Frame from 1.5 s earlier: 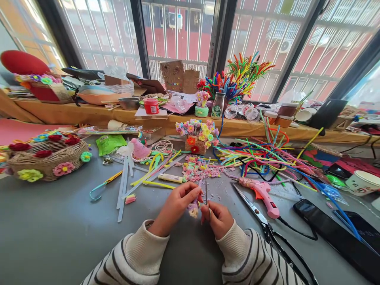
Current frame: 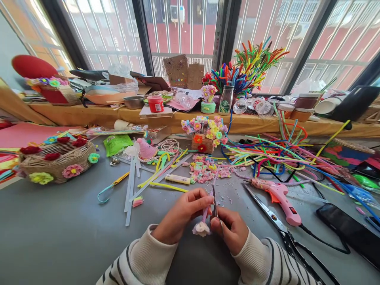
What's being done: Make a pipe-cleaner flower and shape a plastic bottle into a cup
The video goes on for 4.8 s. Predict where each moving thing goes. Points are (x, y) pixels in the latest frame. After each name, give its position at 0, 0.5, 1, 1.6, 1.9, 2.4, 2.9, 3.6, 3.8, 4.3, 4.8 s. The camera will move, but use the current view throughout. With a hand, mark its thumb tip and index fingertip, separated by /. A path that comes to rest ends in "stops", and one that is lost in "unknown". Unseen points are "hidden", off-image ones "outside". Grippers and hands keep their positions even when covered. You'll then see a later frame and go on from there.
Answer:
pastel pipe-cleaner flower with lilac stem: (204, 220) (202, 224) (202, 221) (205, 226) (205, 230) (203, 229) (196, 225) (204, 225) (205, 227) (202, 227) (205, 230)
left hand: (213, 198)/(207, 205) (215, 201)/(206, 206) (212, 197)/(204, 203) (217, 202)/(211, 208) (216, 202)/(213, 208) (216, 202)/(211, 208) (216, 202)/(208, 206) (214, 197)/(217, 206) (214, 198)/(214, 206) (215, 200)/(209, 207) (218, 201)/(211, 209)
right hand: (212, 219)/(214, 229) (214, 220)/(218, 233) (212, 214)/(224, 230) (215, 213)/(228, 227) (216, 216)/(222, 230) (217, 219)/(215, 234) (212, 221)/(215, 234) (211, 217)/(222, 230) (210, 219)/(218, 234) (214, 224)/(215, 236) (210, 222)/(225, 233)

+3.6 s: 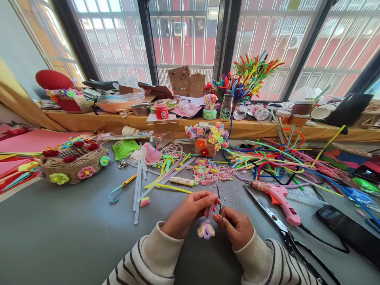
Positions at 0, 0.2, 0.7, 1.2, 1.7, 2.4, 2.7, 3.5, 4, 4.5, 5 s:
pastel pipe-cleaner flower with lilac stem: (208, 222) (209, 223) (206, 223) (209, 226) (209, 228) (210, 227) (208, 228) (209, 229) stops
left hand: (217, 196)/(220, 205) (217, 197)/(217, 205) (218, 198)/(212, 206) (220, 199)/(214, 208) (218, 200)/(214, 207) (219, 200)/(214, 208) (219, 202)/(215, 208) (219, 202)/(216, 210) (220, 203)/(217, 211) (221, 204)/(217, 212) (222, 205)/(217, 213)
right hand: (214, 215)/(225, 229) (214, 218)/(221, 233) (217, 221)/(218, 235) (213, 220)/(228, 231) (214, 218)/(227, 230) (218, 215)/(225, 231) (218, 217)/(223, 229) (222, 218)/(219, 230) (221, 213)/(224, 228) stops

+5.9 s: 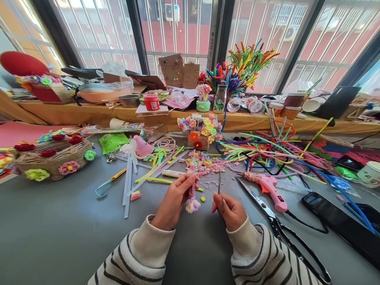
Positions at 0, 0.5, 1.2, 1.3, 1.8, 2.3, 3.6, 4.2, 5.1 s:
small metal scissors: (220, 192) (219, 192) (216, 196) (216, 196) (214, 196) (210, 204) (212, 201) stops
pastel pipe-cleaner flower with lilac stem: (193, 196) (197, 188) (205, 178) (208, 175) (203, 168) (211, 174) (206, 175) (208, 176) (209, 179)
left hand: (195, 177)/(198, 181) (199, 181)/(202, 177) (202, 183)/(200, 170) (204, 185)/(201, 173) (205, 186)/(207, 188) (207, 187)/(207, 194) (208, 188)/(204, 196) (209, 190)/(206, 200) (210, 191)/(206, 200)
right hand: (215, 194)/(213, 213) (213, 195)/(213, 211) (205, 203)/(208, 209) (206, 202)/(210, 208) (208, 201)/(205, 214) (204, 212)/(205, 220) (206, 208)/(215, 222) (215, 203)/(213, 223) (216, 200)/(214, 223)

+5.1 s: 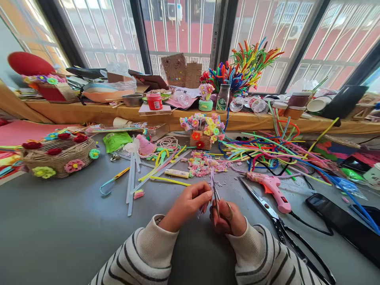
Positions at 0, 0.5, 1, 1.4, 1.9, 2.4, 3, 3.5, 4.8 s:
small metal scissors: (217, 203) (216, 200) (218, 199) (218, 200) (219, 200) (221, 195) stops
left hand: (213, 191)/(209, 200) (213, 192)/(209, 201) (214, 193)/(209, 202) (215, 194)/(211, 204) (216, 195)/(212, 204) (216, 195)/(214, 205) (218, 198)/(214, 207) (216, 195)/(214, 203) (218, 198)/(215, 206)
right hand: (219, 200)/(217, 223) (216, 202)/(216, 220) (217, 201)/(218, 219) (223, 198)/(213, 219) (221, 200)/(216, 218) (220, 195)/(219, 213) (219, 199)/(217, 215) (221, 198)/(215, 215) (219, 197)/(219, 213)

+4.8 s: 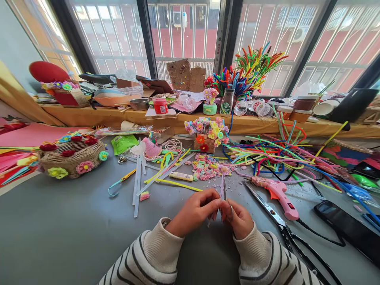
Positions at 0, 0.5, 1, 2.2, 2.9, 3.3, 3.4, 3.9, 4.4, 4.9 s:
small metal scissors: (226, 198) (226, 197) (227, 197) (218, 204) (222, 202) stops
pastel pipe-cleaner flower with lilac stem: (222, 187) (221, 186) (223, 185) (218, 175) (219, 182) (223, 176) (222, 175) (219, 175) (218, 175) (214, 176)
left hand: (222, 201)/(220, 209) (222, 201)/(220, 210) (223, 201)/(220, 210) (214, 189)/(215, 198) (218, 193)/(216, 199) stops
right hand: (224, 201)/(224, 217) (224, 201)/(224, 219) (225, 199)/(226, 217) (216, 212)/(217, 225) (216, 206)/(224, 223) (213, 213)/(214, 222) (213, 213)/(215, 223) (215, 212)/(218, 223) (215, 212)/(222, 224) (215, 209)/(225, 223)

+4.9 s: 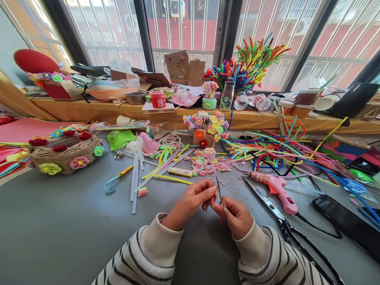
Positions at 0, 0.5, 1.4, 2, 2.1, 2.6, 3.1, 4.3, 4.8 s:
pastel pipe-cleaner flower with lilac stem: (214, 172) (220, 172) (220, 173) (215, 175) (215, 175) (214, 175) (215, 176) (219, 180) (217, 179)
right hand: (215, 204)/(225, 218) (217, 204)/(221, 216) (215, 202)/(224, 216) (212, 206)/(225, 217) (211, 206)/(224, 218) (212, 206)/(225, 218) (218, 203)/(222, 219) (223, 198)/(221, 216) (218, 204)/(215, 218)

